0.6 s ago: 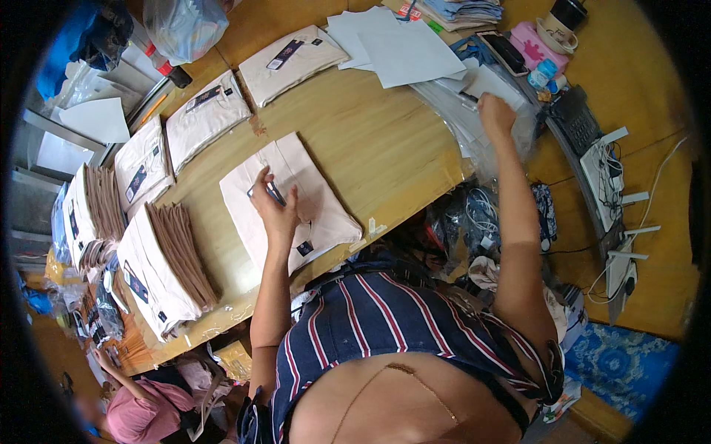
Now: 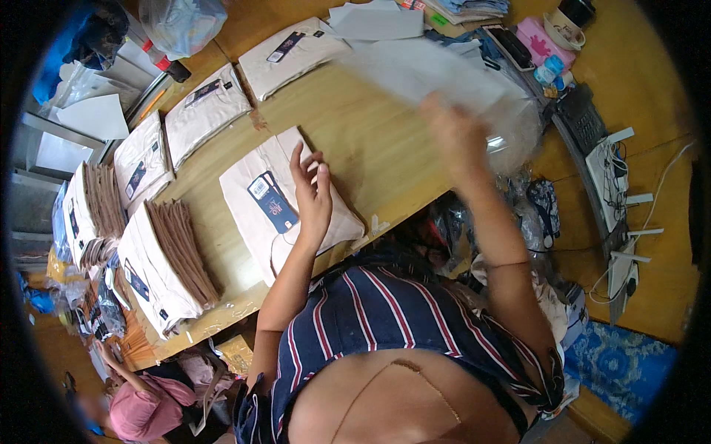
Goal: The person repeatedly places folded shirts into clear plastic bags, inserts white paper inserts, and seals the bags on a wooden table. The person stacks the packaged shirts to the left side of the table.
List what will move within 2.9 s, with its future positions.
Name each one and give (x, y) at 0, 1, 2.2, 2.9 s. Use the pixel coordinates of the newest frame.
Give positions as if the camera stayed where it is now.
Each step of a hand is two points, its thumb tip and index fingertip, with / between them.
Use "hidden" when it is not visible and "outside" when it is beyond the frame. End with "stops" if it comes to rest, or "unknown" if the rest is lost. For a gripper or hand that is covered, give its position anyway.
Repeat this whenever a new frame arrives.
clear plastic bag with white paper insert: (428, 78) (361, 118) (365, 125) (362, 125)
left hand: (330, 166)/(310, 143) (400, 176)/(412, 137) (406, 149)/(414, 136) unknown
right hand: (435, 112)/(435, 106) (428, 152)/(425, 141) (413, 181)/(413, 175) (395, 190)/(392, 184)

